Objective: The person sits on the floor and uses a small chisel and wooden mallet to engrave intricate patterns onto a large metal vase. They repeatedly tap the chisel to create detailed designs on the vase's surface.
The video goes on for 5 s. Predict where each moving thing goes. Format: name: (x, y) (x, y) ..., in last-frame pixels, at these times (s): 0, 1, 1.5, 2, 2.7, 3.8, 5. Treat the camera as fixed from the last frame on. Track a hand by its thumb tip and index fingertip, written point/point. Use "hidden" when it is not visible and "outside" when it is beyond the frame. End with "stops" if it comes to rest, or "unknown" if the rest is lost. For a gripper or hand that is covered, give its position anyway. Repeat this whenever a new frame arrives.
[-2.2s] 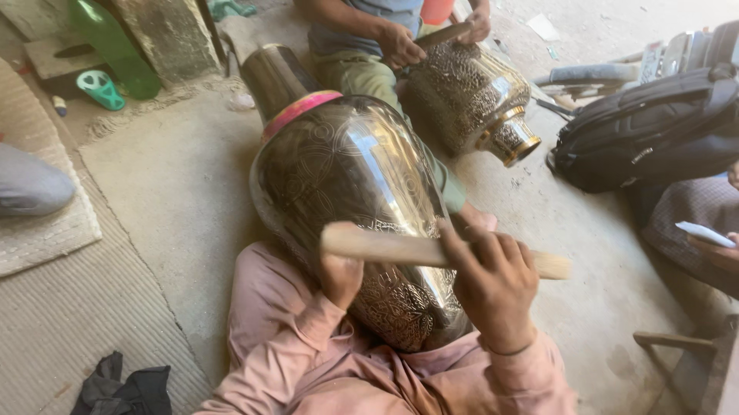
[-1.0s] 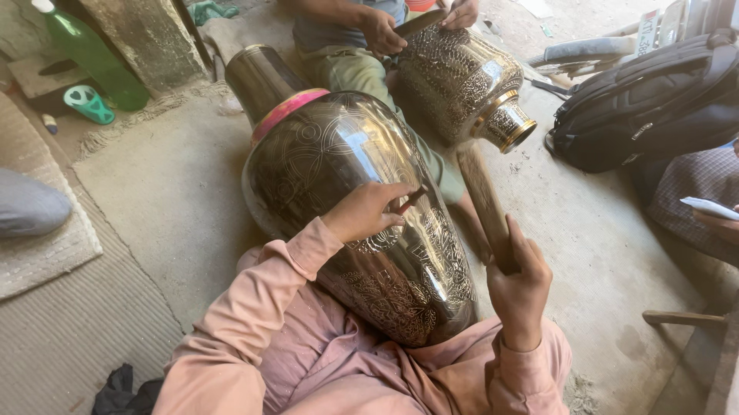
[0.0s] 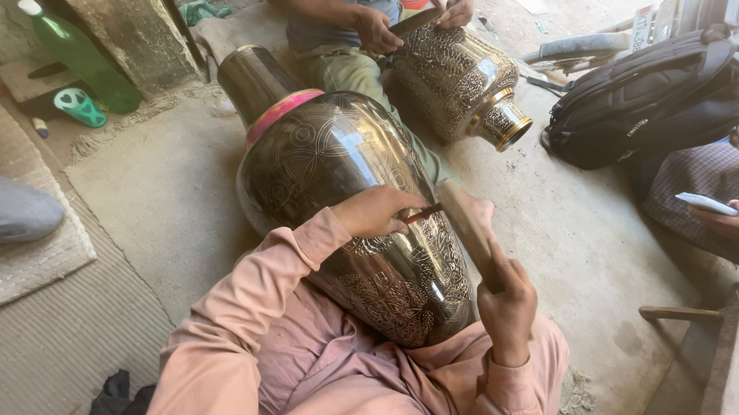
wooden mallet stick: (484, 259) (465, 309) (459, 301) (462, 304) (473, 301) (461, 283) (456, 290)
small red chisel: (421, 213) (422, 241) (423, 244) (423, 244) (419, 236) (232, 160) (331, 256)
left hand: (409, 232)/(432, 204) (401, 250)/(434, 241) (400, 249)/(432, 241) (402, 251)/(434, 244) (399, 244)/(428, 233) (235, 145)/(248, 146) (330, 252)/(353, 244)
right hand: (490, 280)/(491, 240) (443, 321)/(479, 300) (441, 319)/(472, 289) (439, 319)/(473, 294) (455, 318)/(487, 287) (443, 306)/(474, 279) (441, 322)/(464, 286)

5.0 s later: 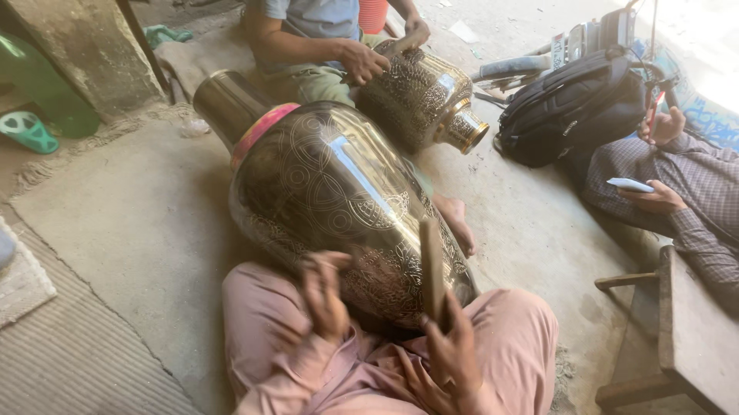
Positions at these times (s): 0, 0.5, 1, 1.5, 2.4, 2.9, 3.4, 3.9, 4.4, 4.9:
wooden mallet stick: (434, 288) (396, 359) (372, 363) (367, 358) (345, 367) (344, 363) (344, 361) (343, 367) (349, 374) (353, 378)
small red chisel: (314, 267) (387, 300) (382, 320) (377, 322) (348, 312) (341, 303) (340, 303) (344, 305) (355, 310) (328, 315)
left hand: (313, 262)/(335, 254) (375, 292)/(387, 306) (378, 315)/(379, 331) (371, 312)/(373, 327) (344, 312)/(348, 327) (339, 309)/(345, 322) (337, 307)/(343, 319) (339, 311)/(347, 324) (350, 318)/(358, 331) (335, 332)/(339, 313)
right hand: (424, 321)/(441, 284) (470, 344)/(496, 317) (487, 337)/(509, 318) (527, 345)/(543, 334) (462, 199)/(458, 195) (491, 162)/(489, 148) (556, 413)/(602, 368) outside/(610, 386) outside/(601, 382) (360, 396)/(364, 324)

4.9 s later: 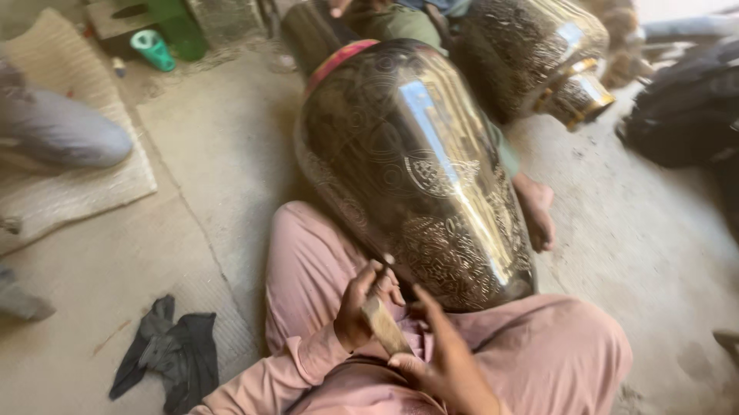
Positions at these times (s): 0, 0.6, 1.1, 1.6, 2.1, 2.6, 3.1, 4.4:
wooden mallet stick: (393, 340) (399, 350) (390, 342) (403, 341) (401, 338) (433, 343) (451, 342) (526, 245)
small red chisel: (382, 272) (153, 320) (257, 18) (305, 132) (278, 207) (363, 196) (378, 172) (454, 156)
black cloth rag: (170, 352) (178, 361) (321, 27) (383, 2) outside stops
left hand: (385, 291)/(394, 274) (184, 333)/(149, 329) (310, 54)/(261, 17) (313, 136)/(313, 129) (288, 207)/(294, 206) (380, 214)/(375, 189) (397, 190)/(388, 163) (441, 179)/(467, 145)
right hand: (396, 359)/(416, 292) (387, 379)/(391, 347) (381, 373)/(381, 334) (397, 373)/(397, 336) (399, 377)/(395, 344) (421, 376)/(423, 336) (427, 375)/(432, 356) (501, 275)/(532, 242)

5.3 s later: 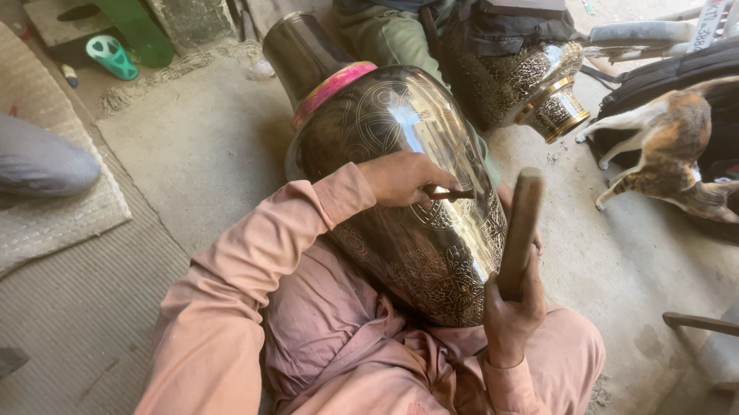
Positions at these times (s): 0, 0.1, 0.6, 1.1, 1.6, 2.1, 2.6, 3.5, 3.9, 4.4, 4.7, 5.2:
wooden mallet stick: (516, 251) (503, 246) (517, 234) (501, 213) (509, 188) (507, 178) (514, 193) (499, 226) (504, 225) (516, 184) (503, 160) (513, 174)
small red chisel: (450, 195) (450, 194) (443, 188) (389, 167) (399, 163) (407, 163) (431, 163) (446, 188) (434, 176) (412, 155) (407, 155) (412, 159)
left hand: (429, 205)/(461, 186) (429, 204)/(460, 184) (426, 202)/(454, 182) (405, 179)/(391, 155) (412, 178)/(403, 158) (416, 185)/(413, 149) (428, 185)/(440, 154) (424, 201)/(456, 179) (427, 193)/(446, 168) (420, 174)/(417, 147) (418, 177)/(410, 155) (421, 181)/(416, 158)
right hand: (499, 276)/(521, 245) (500, 274)/(524, 244) (506, 262)/(519, 227) (511, 234)/(516, 192) (518, 179)/(485, 148) (516, 187)/(495, 149) (522, 216)/(528, 178) (501, 248)/(521, 218) (505, 249)/(523, 219) (522, 185)/(517, 155) (516, 171)/(492, 142) (520, 181)/(500, 143)

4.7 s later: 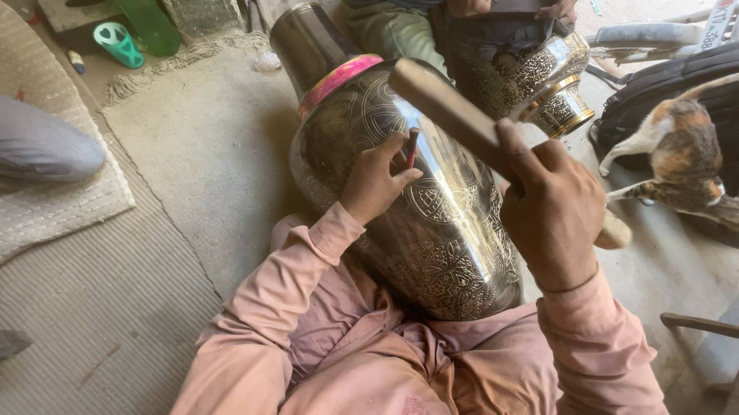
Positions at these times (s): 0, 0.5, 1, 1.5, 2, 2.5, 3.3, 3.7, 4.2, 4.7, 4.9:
wooden mallet stick: (508, 156) (517, 170) (483, 160) (517, 199) (522, 228) (491, 214) (514, 206) (509, 180) (508, 214) (517, 205) (522, 193)
small red chisel: (411, 150) (416, 153) (388, 170) (431, 167) (450, 188) (403, 157) (446, 174) (420, 159) (437, 165) (442, 164) (421, 156)
left hand: (422, 172)/(415, 149) (425, 176)/(420, 153) (406, 176)/(390, 166) (431, 183)/(445, 159) (430, 197)/(463, 181) (415, 175)/(409, 149) (431, 189)/(459, 166) (425, 179)/(428, 158) (432, 185)/(447, 149) (435, 184)/(451, 157) (429, 180)/(430, 151)
right hand: (521, 167)/(497, 138) (525, 177)/(506, 139) (495, 167)/(476, 138) (521, 202)/(524, 172) (516, 252)/(537, 220) (486, 245)/(512, 211) (511, 236)/(523, 198) (517, 202)/(515, 170) (513, 224)/(508, 184) (520, 218)/(536, 188) (517, 201)/(526, 170)

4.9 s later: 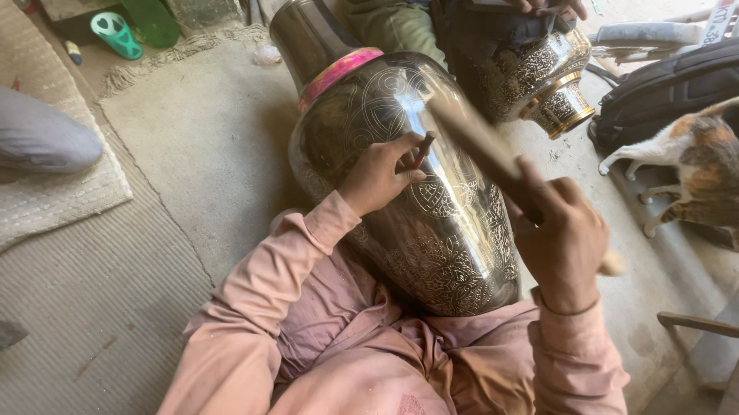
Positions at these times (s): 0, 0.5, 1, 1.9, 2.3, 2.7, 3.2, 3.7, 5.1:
wooden mallet stick: (522, 189) (518, 207) (505, 248) (499, 240) (495, 225) (493, 213) (484, 197) (486, 197) (468, 209)
small red chisel: (421, 152) (444, 171) (432, 166) (429, 184) (423, 179) (412, 175) (399, 170) (387, 176) (402, 169)
left hand: (430, 176)/(431, 147) (431, 189)/(455, 167) (425, 189)/(443, 162) (413, 199)/(443, 176) (410, 194)/(437, 168) (408, 193)/(426, 162) (403, 190)/(409, 160) (395, 189)/(390, 163) (406, 187)/(410, 162)
right hand: (517, 198)/(526, 166) (526, 230)/(535, 197) (498, 274)/(518, 241) (500, 264)/(519, 236) (500, 243)/(514, 216) (506, 239)/(512, 203) (502, 219)/(491, 189) (491, 196)/(474, 170) (451, 242)/(475, 202)

